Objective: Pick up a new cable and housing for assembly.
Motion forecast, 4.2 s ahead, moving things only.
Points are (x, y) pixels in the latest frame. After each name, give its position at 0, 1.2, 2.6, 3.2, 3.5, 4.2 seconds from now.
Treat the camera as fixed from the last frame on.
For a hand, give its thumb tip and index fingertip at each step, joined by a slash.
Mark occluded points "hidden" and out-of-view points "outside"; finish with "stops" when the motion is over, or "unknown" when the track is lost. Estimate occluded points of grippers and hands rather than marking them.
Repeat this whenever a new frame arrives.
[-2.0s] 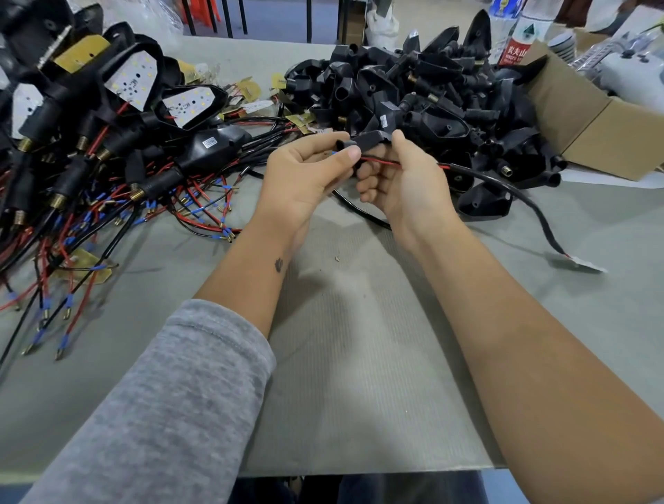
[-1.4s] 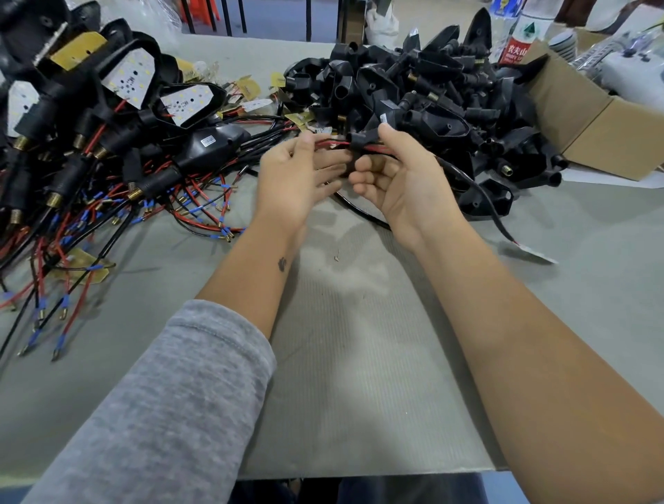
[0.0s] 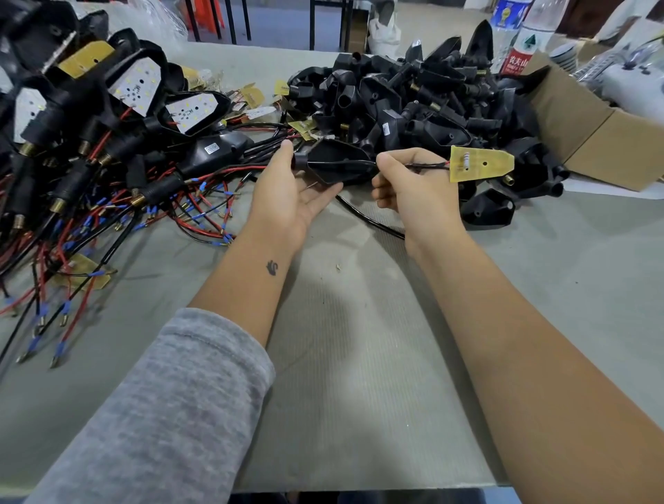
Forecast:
black plastic lamp housing: (334, 162) (317, 154) (342, 149) (340, 158) (347, 165) (354, 177)
black and red cable with LED board: (348, 163) (303, 157) (273, 149) (270, 145) (272, 154) (265, 150)
left hand: (294, 145)/(314, 154) (273, 146)/(294, 145) (291, 136)/(309, 164) (292, 129)/(305, 160) (304, 142)/(314, 153) (293, 143)/(317, 154)
right hand: (381, 160)/(379, 165) (406, 131)/(402, 149) (389, 165)/(390, 147) (388, 175)/(388, 173) (386, 174)/(387, 158) (368, 187)/(375, 176)

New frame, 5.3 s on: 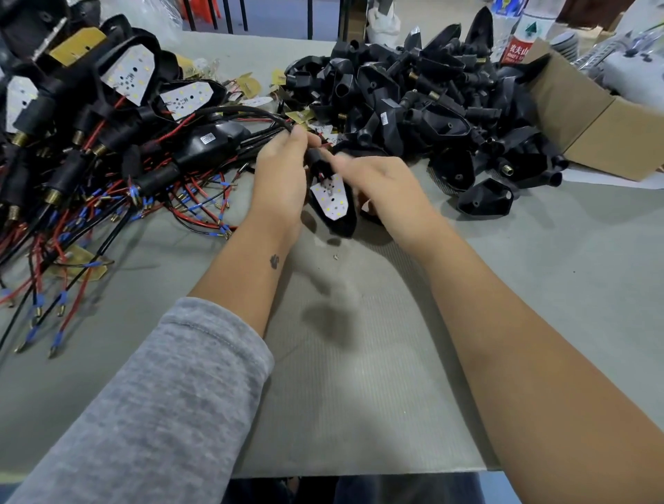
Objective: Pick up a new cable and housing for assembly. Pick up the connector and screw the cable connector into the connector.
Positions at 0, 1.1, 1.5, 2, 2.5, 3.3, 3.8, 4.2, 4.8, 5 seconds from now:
black plastic lamp housing: (334, 206) (347, 242) (355, 284) (356, 311) (326, 332) (319, 339) (322, 339) (320, 338) stops
black and red cable with LED board: (272, 116) (341, 141) (292, 168) (305, 210) (304, 252) (304, 255) (305, 256) (304, 257) (354, 141) (300, 268)
black connector with brass threaded tip: hidden hidden hidden hidden hidden hidden (374, 156) (375, 136) (369, 148) (365, 154)
left hand: (297, 133)/(319, 147) (295, 127)/(330, 151) (247, 141)/(264, 140) (278, 156)/(291, 145) (306, 160)/(317, 146) (330, 151)/(328, 167) (330, 144)/(332, 164) (345, 148)/(355, 169) (336, 155)/(363, 134) (336, 162)/(356, 150)
right hand: (331, 155)/(354, 193) (356, 156)/(349, 170) (320, 190)/(321, 203) (310, 194)/(331, 218) (495, 160)/(499, 162) (489, 152)/(487, 165) (356, 163)/(371, 152) (375, 137)/(372, 131) (369, 146)/(359, 147) (366, 147)/(359, 152)

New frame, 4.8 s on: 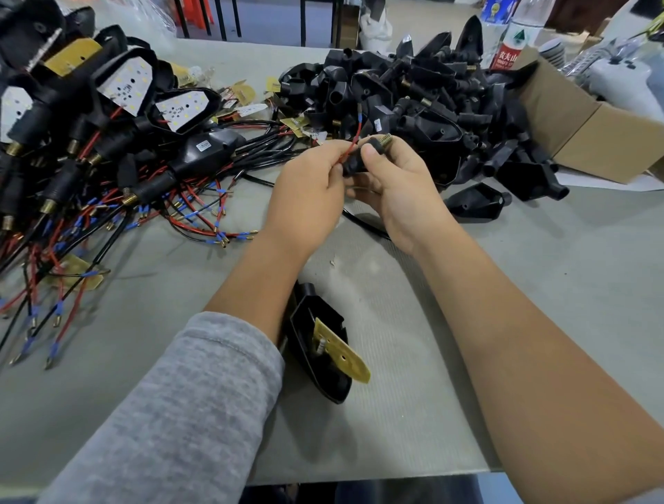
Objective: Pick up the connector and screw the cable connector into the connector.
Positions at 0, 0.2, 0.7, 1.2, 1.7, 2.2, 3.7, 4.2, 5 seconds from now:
black and red cable with LED board: (349, 149) (297, 273) (299, 272) (298, 266) (297, 260) (297, 263) (301, 258) (302, 252) (302, 250)
black connector with brass threaded tip: (364, 155) (360, 160) (377, 154) (368, 159) (365, 162) (399, 149) (398, 151) (395, 155) (402, 149)
left hand: (332, 162)/(358, 141) (332, 169)/(351, 157) (348, 162)/(357, 178) (336, 156)/(343, 173) (335, 159)/(345, 156) (363, 166)/(367, 174) (343, 156)/(345, 172) (343, 154)/(341, 159) (361, 165)/(358, 172)
right hand: (363, 153)/(354, 153) (361, 154)/(354, 159) (380, 137)/(378, 150) (370, 144)/(364, 156) (369, 148)/(363, 156) (411, 138)/(390, 141) (405, 128)/(392, 137) (403, 129)/(387, 140) (415, 130)/(399, 138)

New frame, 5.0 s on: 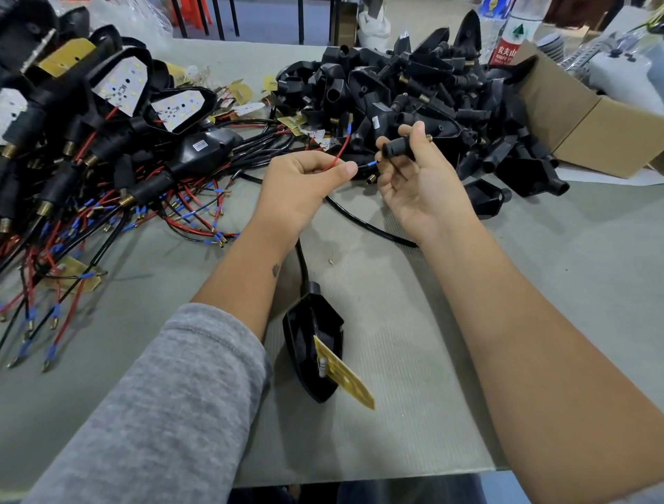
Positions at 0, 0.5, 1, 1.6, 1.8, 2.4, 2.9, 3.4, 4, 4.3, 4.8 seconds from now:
black plastic lamp housing: (311, 343) (310, 342) (312, 347) (311, 348) (311, 349) (311, 329) (311, 330) (313, 331) (315, 339) (314, 342) (317, 353)
black and red cable with LED board: (300, 249) (299, 246) (304, 253) (311, 241) (311, 239) (316, 214) (343, 223) (339, 221) (336, 226) (336, 220) (334, 226)
black connector with brass threaded tip: (399, 147) (391, 148) (367, 158) (349, 160) (349, 163) (362, 165) (369, 165) (369, 162) (365, 166) (367, 161) (359, 163)
left hand: (358, 162)/(355, 170) (341, 151)/(343, 157) (327, 160)/(337, 157) (320, 150)/(333, 152) (324, 150)/(336, 154) (269, 128)/(288, 127) (322, 176)/(344, 165) (335, 172)/(342, 175) (341, 172)/(348, 174) (327, 160)/(336, 165) (333, 162)/(344, 165)
right hand: (412, 127)/(396, 135) (400, 132)/(386, 135) (371, 143)/(362, 138) (375, 143)/(343, 148) (371, 151)/(349, 149) (391, 157)/(372, 155) (399, 157)/(381, 154) (399, 153)/(381, 149) (394, 151)/(373, 153) (397, 150)/(378, 149) (364, 164)/(374, 154)

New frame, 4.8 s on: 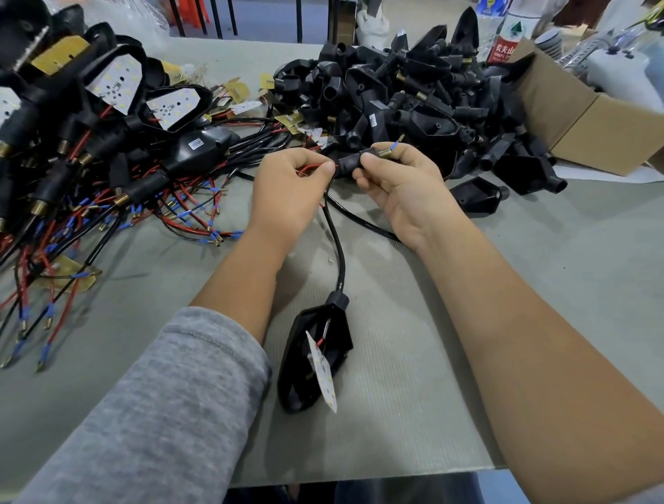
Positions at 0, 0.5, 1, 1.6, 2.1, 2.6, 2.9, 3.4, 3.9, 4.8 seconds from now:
black plastic lamp housing: (314, 352) (317, 363) (318, 377) (318, 382) (317, 381) (317, 380) (316, 371) (318, 360) (310, 313) (311, 315)
black and red cable with LED board: (331, 224) (326, 227) (324, 227) (319, 229) (329, 228) (327, 227) (321, 230) (337, 220) (352, 163) (335, 181)
black connector with brass threaded tip: (356, 161) (356, 160) (359, 157) (354, 157) (360, 156) (366, 153) (378, 151) (389, 147) (389, 152) (368, 164)
left hand: (330, 160)/(341, 162) (331, 158)/(341, 162) (316, 156)/(322, 155) (325, 154)/(333, 156) (339, 157)/(345, 168) (346, 159)/(349, 160) (346, 171)/(351, 169) (350, 176)/(363, 177) (340, 162)/(355, 168) (329, 172)/(344, 167)
right hand: (361, 162)/(371, 151) (358, 167)/(371, 153) (362, 159)/(366, 148) (357, 160)/(359, 147) (364, 153)/(361, 144) (371, 147)/(369, 143) (385, 138)/(380, 140) (399, 137)/(400, 126) (420, 136)/(392, 138) (435, 135)/(409, 138)

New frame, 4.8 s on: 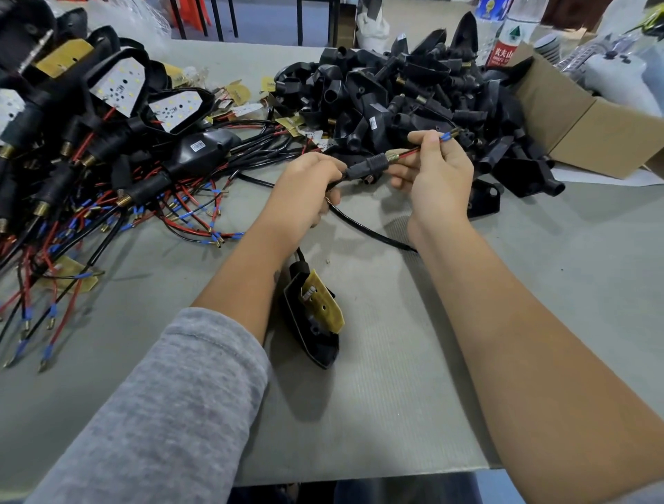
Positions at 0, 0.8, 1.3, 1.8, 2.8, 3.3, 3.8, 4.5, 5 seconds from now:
black plastic lamp housing: (311, 316) (311, 318) (309, 319) (303, 306) (304, 302) (306, 303) (305, 305) (312, 254) (317, 229)
black and red cable with LED board: (335, 183) (334, 174) (340, 177) (345, 170) (325, 189) (338, 183) (338, 178) (385, 142) (375, 137)
black connector with brass threaded tip: (368, 166) (366, 162) (361, 160) (366, 151) (345, 166) (354, 169) (352, 158) (352, 170) (341, 168)
left hand: (329, 175)/(345, 170) (356, 174)/(353, 171) (333, 160)/(346, 178) (335, 169)/(334, 172) (329, 144)/(336, 163) (338, 155)/(346, 187) (337, 146)/(344, 183) (344, 161)/(347, 198) (335, 166)/(341, 194)
right hand: (434, 138)/(408, 141) (393, 146)/(384, 147) (394, 143)/(382, 145) (368, 153)/(372, 137) (344, 173)/(340, 162) (377, 145)/(356, 155) (374, 122)/(358, 142) (443, 127)/(420, 134) (430, 134)/(412, 127)

